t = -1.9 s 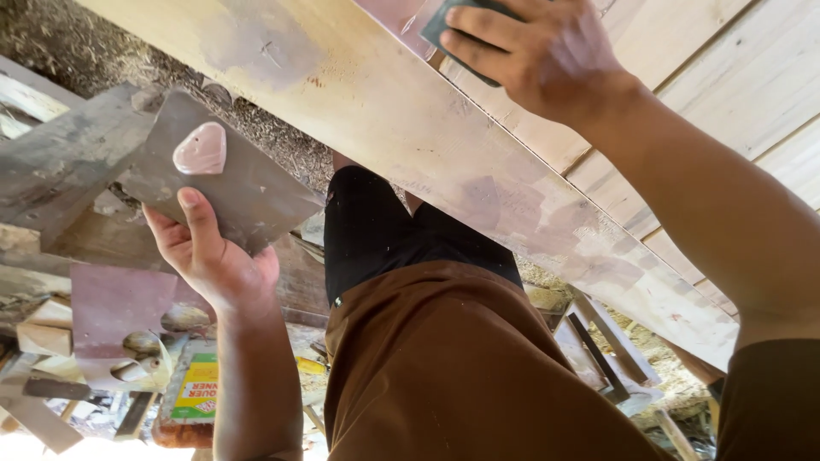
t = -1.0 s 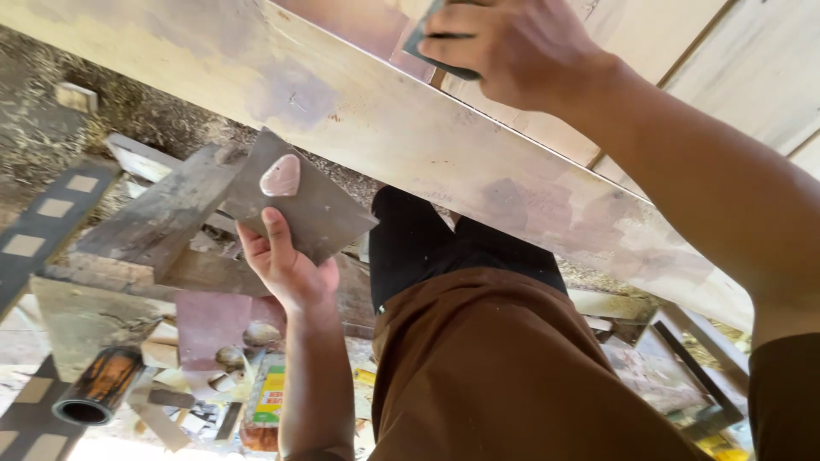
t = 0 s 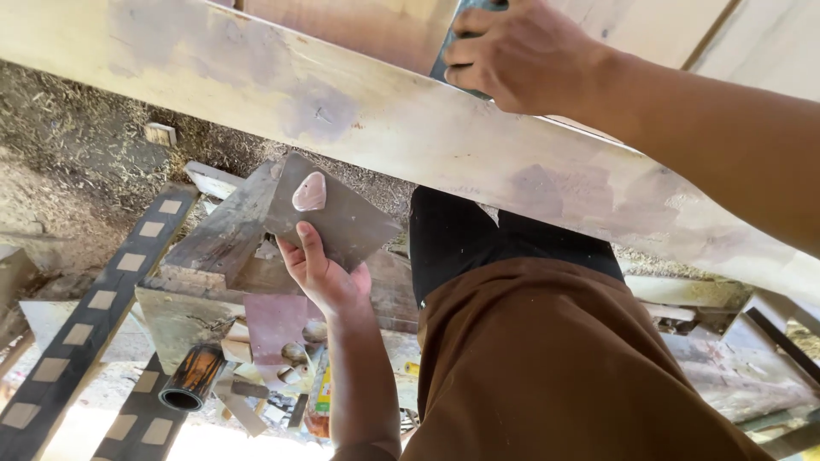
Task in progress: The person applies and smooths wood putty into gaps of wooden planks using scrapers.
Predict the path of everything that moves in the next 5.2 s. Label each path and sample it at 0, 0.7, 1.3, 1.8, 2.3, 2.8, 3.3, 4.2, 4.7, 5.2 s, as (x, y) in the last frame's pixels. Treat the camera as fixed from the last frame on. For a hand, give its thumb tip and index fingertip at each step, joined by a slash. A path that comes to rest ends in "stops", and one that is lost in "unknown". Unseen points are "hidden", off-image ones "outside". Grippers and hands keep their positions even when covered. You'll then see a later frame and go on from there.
gray metal putty plate: (325, 214) (347, 217) (344, 215) (405, 176) (439, 153) (406, 137) (390, 129) (276, 148) (283, 163) (292, 165)
dark blue-green scraper: (469, 45) (518, 55) (545, 62) (540, 132) (529, 130) (478, 177) (515, 90) (487, 31) (438, 33) (544, 43)
left hand: (301, 227)/(287, 206) (321, 227)/(308, 204) (320, 226)/(309, 207) (374, 187)/(364, 164) (416, 147)/(422, 134) (378, 150)/(376, 127) (363, 144)/(364, 127) (254, 161)/(256, 147) (253, 180)/(253, 164) (264, 181)/(260, 163)
right hand: (479, 75)/(457, 74) (518, 76)/(478, 88) (539, 110)/(503, 105) (530, 133)/(505, 129) (504, 187)/(474, 179) (472, 231)/(472, 217) (487, 118)/(481, 125) (480, 50)/(477, 68) (453, 32)/(441, 38) (539, 84)/(504, 82)

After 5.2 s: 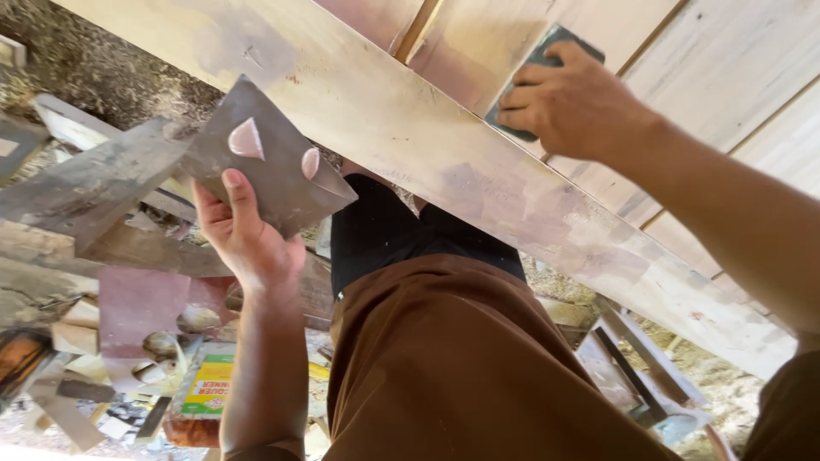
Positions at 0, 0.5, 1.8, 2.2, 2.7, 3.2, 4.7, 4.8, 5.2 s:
gray metal putty plate: (265, 159) (266, 175) (517, 159) (546, 146) (391, 171) (364, 207) (367, 199) stops
dark blue-green scraper: (541, 85) (444, 38) (702, 151) (691, 155) (621, 84) (527, 51) (474, 50) (470, 50) (541, 39)
left hand: (229, 175)/(219, 149) (231, 189)/(217, 160) (486, 163)/(481, 136) (519, 146)/(520, 123) (372, 190)/(364, 169) (338, 220)/(322, 197) (342, 211)/(329, 188) (342, 212)/(329, 189) (345, 206)/(334, 186)
right hand: (529, 122)/(495, 111) (454, 51)/(433, 52) (659, 173)/(642, 182) (647, 194)/(626, 190) (617, 110)/(581, 119) (545, 46)/(524, 50) unknown

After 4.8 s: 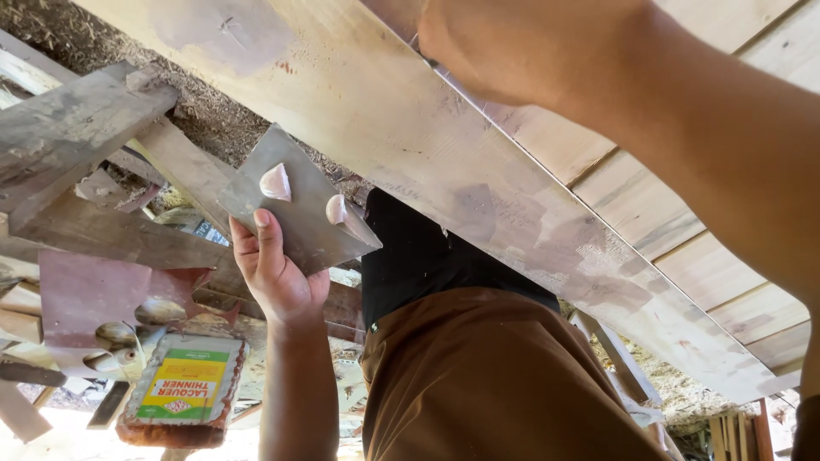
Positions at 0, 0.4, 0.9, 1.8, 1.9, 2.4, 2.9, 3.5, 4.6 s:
gray metal putty plate: (295, 202) (302, 201) (312, 205) (312, 203) (312, 204) (322, 204) (378, 204) (553, 209) (517, 162)
dark blue-green scraper: (423, 49) (507, 48) (431, 63) (549, 68) (564, 88) (488, 82) (641, 145) (709, 150) (644, 254)
left hand: (261, 215)/(250, 185) (265, 208)/(258, 182) (276, 211)/(271, 187) (278, 212)/(269, 182) (279, 212)/(270, 182) (287, 212)/(279, 181) (345, 210)/(341, 182) (518, 204)/(518, 172) (483, 173)/(481, 148)
right hand: (471, 21)/(489, 23) (507, 96)/(462, 78) (476, 74)/(449, 52) (543, 122)/(491, 106) (559, 141)/(506, 126) (513, 96)/(476, 80) (607, 191)/(583, 171) (650, 200)/(657, 203) (633, 256)/(629, 265)

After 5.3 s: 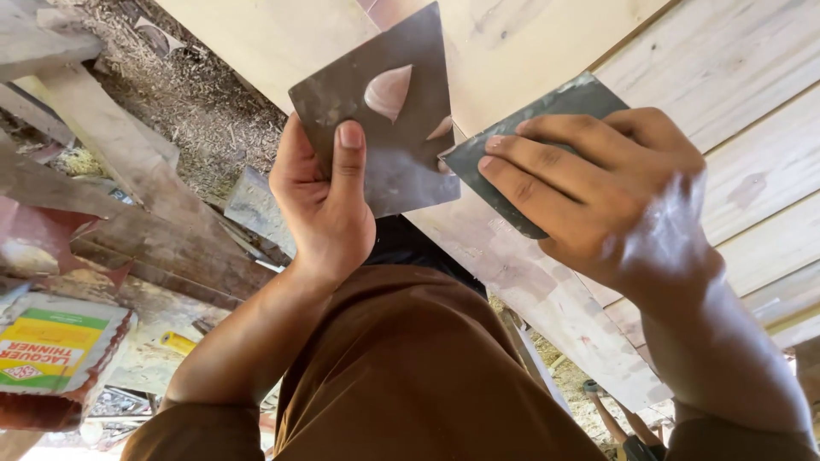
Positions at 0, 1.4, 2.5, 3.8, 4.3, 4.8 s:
gray metal putty plate: (382, 115) (251, 125) (266, 149) (277, 149) (273, 150) (324, 146)
dark blue-green scraper: (538, 151) (493, 65) (547, 128) (602, 179) (493, 91) (519, 122)
left hand: (349, 131)/(352, 108) (205, 140)/(194, 111) (225, 157)/(215, 128) (236, 159)/(221, 128) (241, 162)/(226, 129) (284, 154)/(278, 128)
right hand: (503, 164)/(493, 168) (508, 95)/(479, 68) (546, 155)/(520, 141) (587, 215)/(551, 188) (492, 129)/(497, 131) (520, 174)/(485, 154)

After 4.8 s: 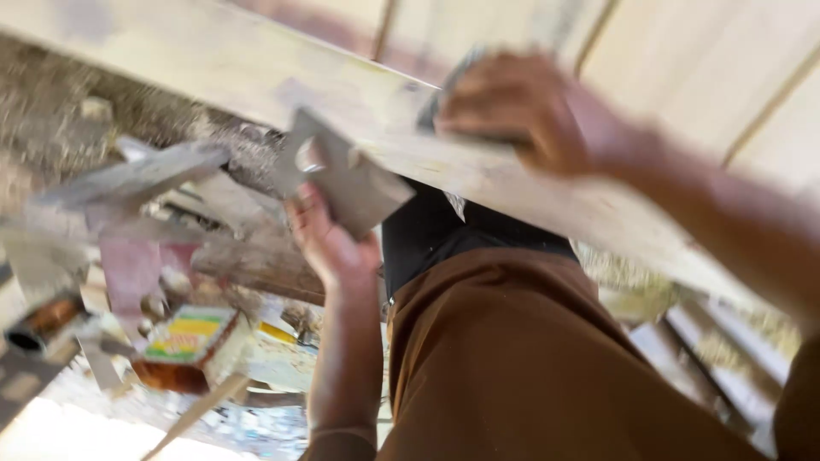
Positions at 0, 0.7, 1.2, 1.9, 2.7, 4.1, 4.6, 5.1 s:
gray metal putty plate: (340, 175) (568, 152) (596, 91) (590, 74) (471, 46) (321, 115) (320, 119) (328, 114)
dark blue-green scraper: (468, 100) (707, 133) (712, 124) (683, 13) (614, 36) outside (566, 7) (617, 22)
left hand: (306, 188)/(304, 171) (542, 141)/(557, 127) (573, 94)/(581, 97) (534, 80)/(545, 56) (435, 63)/(443, 75) (290, 137)/(287, 124) (286, 139)/(291, 133) (292, 135)/(294, 122)
right hand: (487, 146)/(448, 139) (658, 174)/(626, 175) (699, 160)/(653, 160) (682, 69)/(677, 47) (604, 49)/(588, 61) (523, 20)/(486, 3) unknown

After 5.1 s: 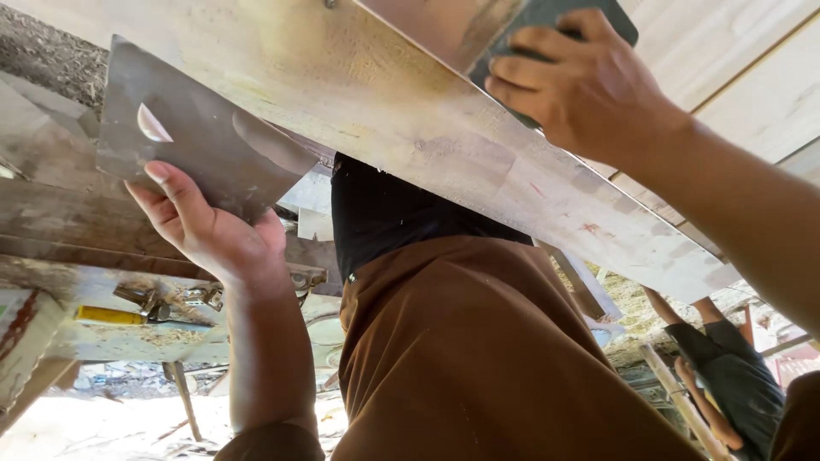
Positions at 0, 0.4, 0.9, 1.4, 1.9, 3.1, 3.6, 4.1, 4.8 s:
gray metal putty plate: (201, 133) (217, 146) (211, 157) (247, 183) (258, 177) (248, 201) (256, 210) (264, 206) (487, 154)
dark blue-green scraper: (548, 51) (492, 53) (476, 27) (457, 45) (441, 60) (504, 43) hidden hidden (618, 75)
left hand: (148, 175)/(148, 142) (165, 182)/(156, 149) (161, 190)/(144, 189) (204, 208)/(195, 184) (215, 204)/(206, 176) (209, 233)/(191, 206) (215, 240)/(202, 217) (223, 233)/(205, 203) (451, 149)/(458, 133)
right hand: (523, 87)/(486, 83) (515, 73)/(484, 61) (513, 52)/(473, 53) unknown

